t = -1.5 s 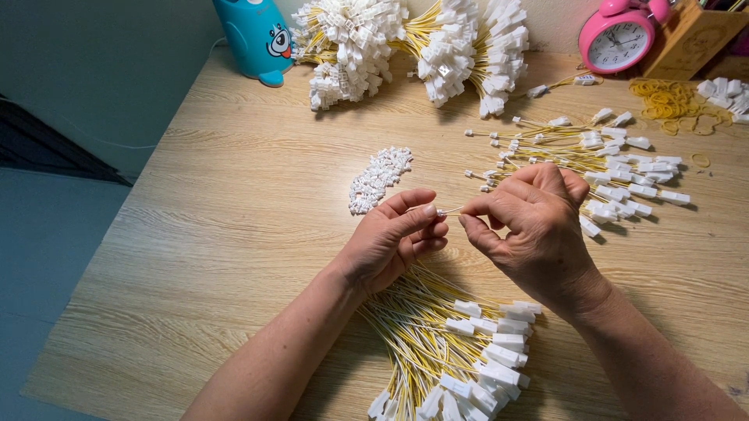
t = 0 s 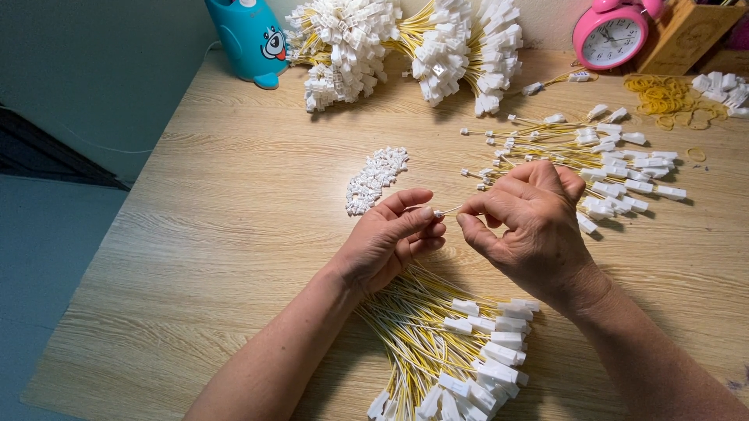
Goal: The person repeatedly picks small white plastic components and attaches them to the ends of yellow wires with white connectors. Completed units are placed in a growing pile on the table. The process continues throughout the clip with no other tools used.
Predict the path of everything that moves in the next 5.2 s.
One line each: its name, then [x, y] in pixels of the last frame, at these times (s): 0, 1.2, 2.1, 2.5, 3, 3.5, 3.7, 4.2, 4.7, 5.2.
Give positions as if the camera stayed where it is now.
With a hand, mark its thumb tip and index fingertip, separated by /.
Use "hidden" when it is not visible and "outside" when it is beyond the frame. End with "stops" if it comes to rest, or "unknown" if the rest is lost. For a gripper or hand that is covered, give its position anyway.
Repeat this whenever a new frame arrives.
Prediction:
yellow wire with white connector: [454, 212] [454, 212] [455, 216] [455, 214] [456, 215] [456, 213] [456, 214] [458, 215] [455, 215] [514, 179]
small white plastic component: [438, 213] [437, 214] [440, 218] [441, 218] [441, 217] [440, 215] [440, 217] [443, 218] [443, 214] [482, 179]
left hand: [429, 215]/[428, 197] [430, 215]/[429, 198] [433, 218]/[432, 199] [433, 220]/[432, 199] [433, 219]/[432, 200] [431, 219]/[432, 199] [432, 219]/[433, 201] [434, 219]/[433, 201] [434, 216]/[433, 199] [406, 186]/[406, 173]
right hand: [464, 213]/[468, 221] [454, 212]/[462, 218] [461, 218]/[466, 223] [462, 217]/[465, 221] [463, 215]/[466, 219] [463, 213]/[470, 219] [462, 215]/[469, 222] [463, 217]/[467, 227] [457, 215]/[463, 221] [484, 186]/[498, 163]

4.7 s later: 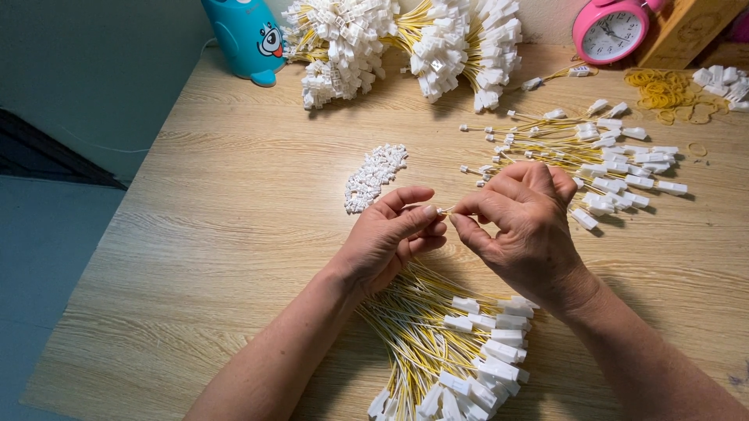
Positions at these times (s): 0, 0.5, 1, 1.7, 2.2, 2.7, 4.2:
yellow wire with white connector: [452, 212] [511, 175] [503, 177] hidden hidden hidden hidden
small white plastic component: [440, 210] [479, 175] [450, 164] hidden hidden hidden hidden
yellow wire with white connector: hidden hidden hidden [470, 161] [416, 169] [430, 157] [441, 153]
left hand: [431, 212]/[430, 195] [402, 183]/[403, 170] [462, 239]/[460, 227] [428, 172]/[406, 144] [431, 165]/[437, 177] [398, 148]/[403, 154] [376, 134]/[400, 140]
right hand: [454, 211]/[459, 217] [481, 182]/[495, 159] [528, 290]/[505, 268] [531, 179]/[528, 159] [451, 191]/[448, 172] [479, 180]/[476, 160] [498, 163]/[488, 166]

